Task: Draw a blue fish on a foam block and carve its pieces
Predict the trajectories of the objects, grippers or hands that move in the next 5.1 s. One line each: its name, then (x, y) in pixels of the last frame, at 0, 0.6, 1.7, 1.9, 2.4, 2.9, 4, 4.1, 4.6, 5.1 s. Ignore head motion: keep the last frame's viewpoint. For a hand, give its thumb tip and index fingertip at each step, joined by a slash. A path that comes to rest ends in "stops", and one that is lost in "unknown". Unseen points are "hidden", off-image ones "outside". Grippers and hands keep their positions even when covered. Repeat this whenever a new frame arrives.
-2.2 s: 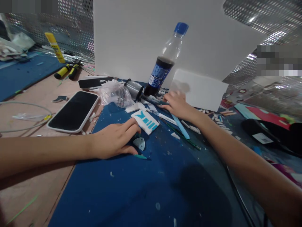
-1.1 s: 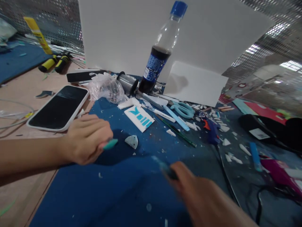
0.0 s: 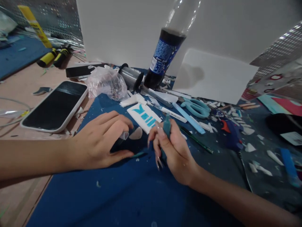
teal marker pen: (166, 131) (167, 129) (163, 121) (168, 119) (180, 136) (177, 138) (180, 138) (176, 137) (173, 137) (172, 139)
clear marker cap: (125, 135) (122, 155) (121, 153) (121, 157) (120, 149) (120, 143) (119, 144) (120, 146) (121, 147) (119, 151)
small blue foam fish head: (136, 134) (136, 134) (138, 145) stops
left hand: (136, 150)/(126, 140) (132, 152)/(123, 153) (124, 157)/(122, 156) (125, 156)/(121, 157) (131, 145)/(120, 152) (133, 144)/(118, 148) (129, 142)/(119, 148) (130, 143)/(119, 150) (131, 144)/(120, 151) (129, 145)/(119, 153)
right hand: (155, 124)/(153, 135) (156, 125)/(150, 139) (154, 125)/(158, 115) (172, 124)/(155, 115) (156, 121)/(159, 136) (151, 126)/(163, 145) (152, 126)/(165, 150) (150, 125)/(163, 145) (145, 126)/(160, 141) (145, 129)/(160, 145)

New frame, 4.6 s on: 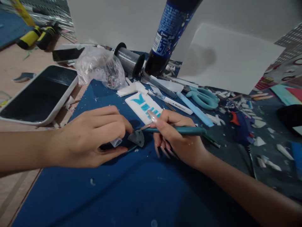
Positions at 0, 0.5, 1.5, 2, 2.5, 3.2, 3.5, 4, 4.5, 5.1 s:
teal marker pen: (179, 131) (178, 132) (181, 134) (174, 141) (176, 139) (187, 134) (186, 135) (186, 136) hidden (141, 216)
clear marker cap: (117, 142) (114, 146) hidden hidden hidden hidden hidden hidden (118, 132) hidden
left hand: (129, 139)/(115, 146) (127, 140)/(114, 149) (122, 150)/(112, 158) (116, 163)/(112, 163) (116, 161)/(111, 165) (123, 149)/(113, 156) (124, 148)/(114, 156) (126, 148)/(115, 157) (124, 145)/(119, 135) (111, 212)/(100, 189)
right hand: (145, 118)/(163, 135) (145, 121)/(163, 139) (151, 120)/(165, 143) (141, 130)/(157, 146) (146, 126)/(162, 146) (152, 116)/(165, 146) (150, 117)/(167, 148) (150, 120)/(161, 151) (190, 118)/(177, 139) outside

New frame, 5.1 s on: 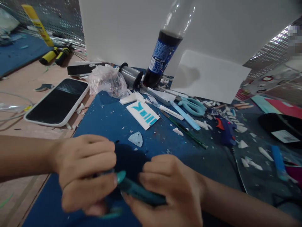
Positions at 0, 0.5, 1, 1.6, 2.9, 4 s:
teal marker pen: (141, 192) (134, 181) (141, 167) (195, 101) (194, 109) (194, 109)
white foam block with blue fish drawing: (143, 115) (143, 115) (143, 115) (143, 115) (142, 126) (143, 131)
thin green craft knife: (185, 131) (185, 131) (185, 131) (185, 131) (187, 116) (161, 141)
left hand: (118, 191)/(108, 177) (114, 212)/(142, 156) (115, 201)/(142, 147) (135, 148)/(144, 118) (131, 143)/(141, 122) (124, 173)/(142, 143)
right hand: (122, 224)/(130, 213) (126, 212)/(154, 203) (150, 186)/(164, 202) (189, 99)/(181, 110) (177, 124)/(176, 133) (171, 142)/(146, 131)

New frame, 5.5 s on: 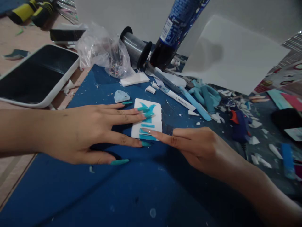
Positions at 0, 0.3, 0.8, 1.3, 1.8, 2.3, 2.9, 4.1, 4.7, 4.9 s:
thin green craft knife: (168, 129) (168, 130) (168, 131) (171, 137) (168, 134) (168, 132) (169, 130) (179, 136) (169, 131) (169, 130)
right hand: (176, 136)/(148, 132) (180, 135)/(147, 131) (182, 138)/(145, 130) (180, 139)/(144, 130) (183, 136)/(144, 132) (183, 136)/(146, 131) (189, 138)/(148, 132) (193, 143)/(156, 134) (184, 137)/(147, 130) (183, 137)/(147, 129)

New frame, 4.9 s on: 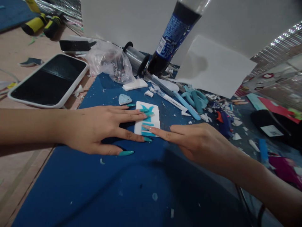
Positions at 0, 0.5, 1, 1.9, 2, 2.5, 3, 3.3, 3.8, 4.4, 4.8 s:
thin green craft knife: (166, 128) hidden hidden (182, 129) (185, 126) hidden hidden hidden hidden (167, 125) (173, 127)
right hand: (178, 133)/(147, 128) (174, 133)/(143, 126) (176, 133)/(142, 128) (191, 134)/(164, 130) (192, 130)/(165, 124) (178, 128)/(149, 125) (175, 128)/(146, 124) (174, 129)/(142, 123) (175, 127)/(144, 123) (182, 131)/(148, 125) (187, 131)/(155, 127)

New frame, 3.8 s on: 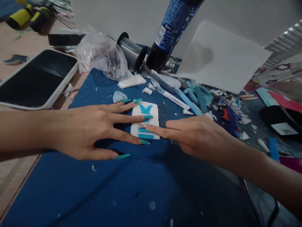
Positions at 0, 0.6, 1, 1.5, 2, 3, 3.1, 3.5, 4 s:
thin green craft knife: hidden (167, 125) (174, 126) hidden hidden hidden hidden hidden hidden
right hand: (175, 128)/(142, 124) (184, 131)/(146, 126) (189, 132)/(154, 128) (198, 131)/(164, 124) (178, 128)/(146, 124) (178, 126)/(147, 124) (178, 127)/(147, 124) (180, 127)/(146, 123) (175, 129)/(143, 124)

